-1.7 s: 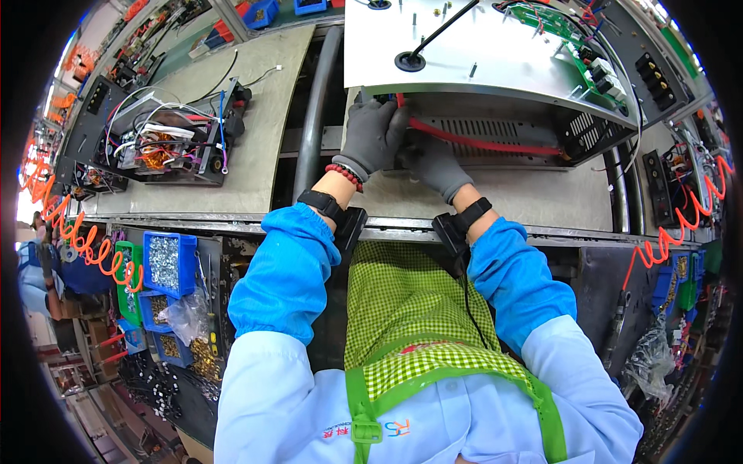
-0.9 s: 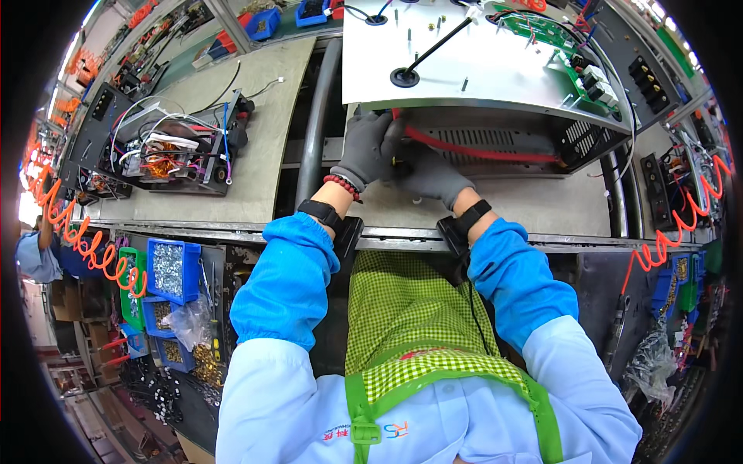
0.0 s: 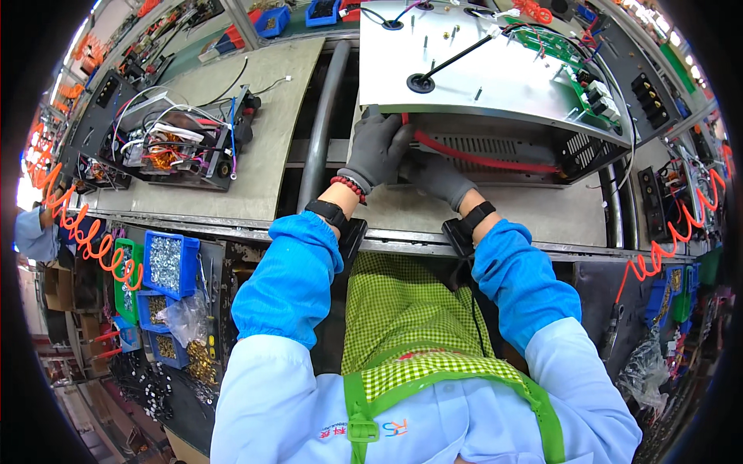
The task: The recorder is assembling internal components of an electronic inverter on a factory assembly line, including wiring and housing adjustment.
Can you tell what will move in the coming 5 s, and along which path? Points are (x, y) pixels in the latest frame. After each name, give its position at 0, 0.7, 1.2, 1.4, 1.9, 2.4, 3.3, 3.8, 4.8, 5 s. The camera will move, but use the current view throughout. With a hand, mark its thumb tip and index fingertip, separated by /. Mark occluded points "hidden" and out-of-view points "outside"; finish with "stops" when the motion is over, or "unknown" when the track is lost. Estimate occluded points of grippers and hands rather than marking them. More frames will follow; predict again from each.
silver ratchet wrench: hidden hidden (631, 363) (615, 340) (620, 345) (534, 262) (410, 221) (405, 219) (401, 226) (385, 212)
left hand: (410, 129)/(407, 125) (392, 131)/(394, 120) (378, 124)/(379, 102) (387, 123)/(385, 101) (383, 125)/(377, 102) (396, 136)/(397, 127) (414, 137)/(405, 140) (415, 141)/(411, 139) (414, 140)/(410, 142) (416, 140)/(414, 137)
right hand: (402, 167)/(398, 160) (387, 173)/(383, 161) (620, 294)/(627, 281) (607, 359)/(612, 355) (608, 361)/(609, 358) (533, 297)/(524, 281) (394, 235)/(399, 239) (390, 241)/(396, 249) (387, 250)/(392, 225) (400, 222)/(402, 235)

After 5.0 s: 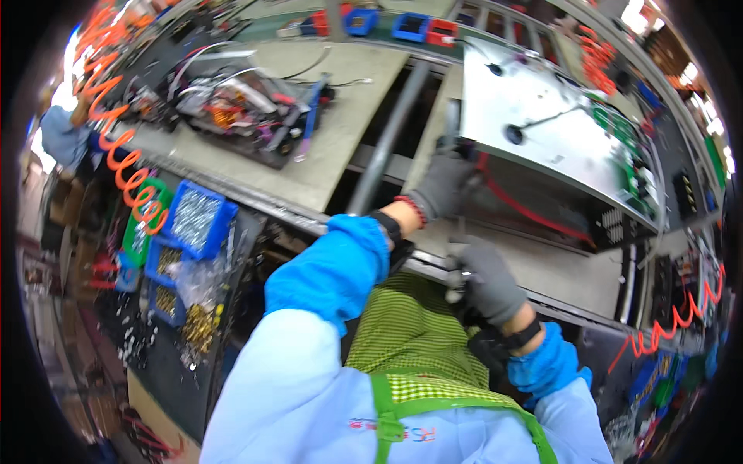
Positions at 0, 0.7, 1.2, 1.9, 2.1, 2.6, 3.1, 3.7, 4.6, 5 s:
thick red cable: (528, 212) (521, 215) (521, 215) (518, 213) (514, 215) (554, 203) (565, 239) (558, 263) (555, 255) (545, 243)
silver ratchet wrench: (460, 238) hidden hidden hidden hidden hidden hidden (601, 409) stops
small silver bolt: hidden hidden hidden hidden (171, 272) (191, 272) (216, 240) (509, 223) hidden hidden
left hand: (480, 178)/(478, 174) (298, 236)/(285, 207) (210, 284)/(208, 276) (184, 280)/(183, 270) (168, 284)/(169, 270) (189, 277)/(190, 269) (209, 245)/(213, 232) (509, 216)/(514, 210) (507, 235)/(504, 231) (472, 180)/(463, 175)
right hand: (453, 250)/(450, 262) (576, 355)/(586, 334) (620, 363)/(630, 354) (497, 204)/(502, 183) (500, 205)/(506, 190) (548, 210)/(550, 216) (547, 237)/(544, 214) (520, 254)/(526, 246) (494, 245)/(509, 239) (483, 225)/(492, 224)

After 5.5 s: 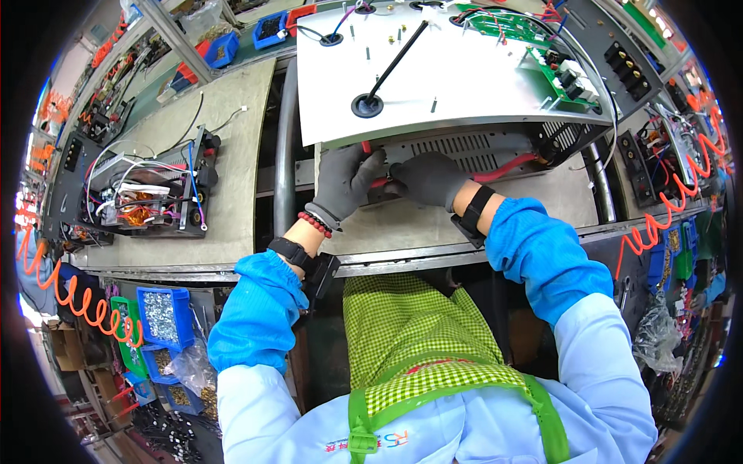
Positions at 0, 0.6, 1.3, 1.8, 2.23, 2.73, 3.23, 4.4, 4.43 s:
thick red cable: (478, 179) (485, 180) (461, 183) (457, 181) (459, 184) stops
pneumatic screwdriver with orange coiled hose: (615, 299) (615, 299) (616, 329) (459, 278) (427, 271) (415, 286) (407, 297) (415, 311) (416, 310)
left hand: (380, 157)/(378, 156) (366, 177)/(362, 172) (360, 174)/(365, 171) (359, 171)/(364, 165) (363, 174)/(367, 167) (361, 174)/(363, 167) (368, 172)/(365, 166) (380, 157)/(369, 158) (381, 157)/(369, 159)
right hand: (394, 189)/(406, 181) (429, 227)/(436, 198) (617, 317)/(614, 310) (475, 303)/(472, 279) (424, 300)/(430, 287) (420, 302)/(408, 305) (413, 300)/(394, 317) (417, 277)/(400, 304) (416, 277)/(399, 303)

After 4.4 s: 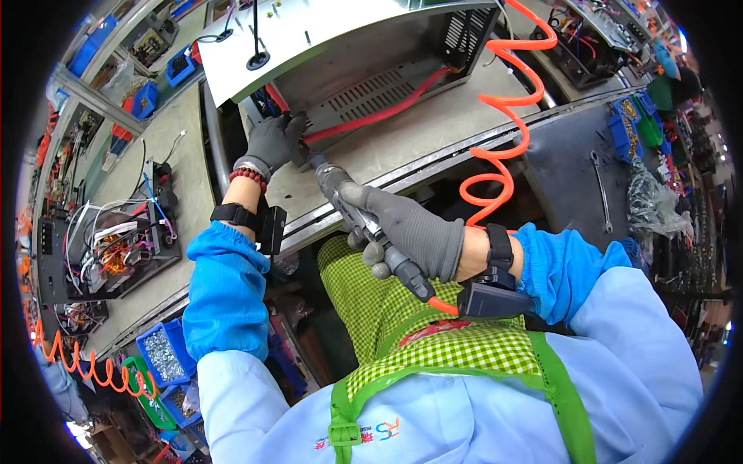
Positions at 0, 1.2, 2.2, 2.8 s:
metal inverter chassis with white top panel: (351, 56) (351, 56) (347, 42) (368, 48)
thick red cable: (381, 115) (404, 97) (376, 100) (376, 100)
pneumatic screwdriver with orange coiled hose: (360, 216) (605, 202) hidden hidden
left hand: (301, 120)/(294, 129) (352, 116)/(348, 106) (289, 158)/(265, 157) (242, 85)/(224, 121)
right hand: (349, 187)/(351, 226) (608, 189)/(594, 184) (503, 44)/(495, 34) outside

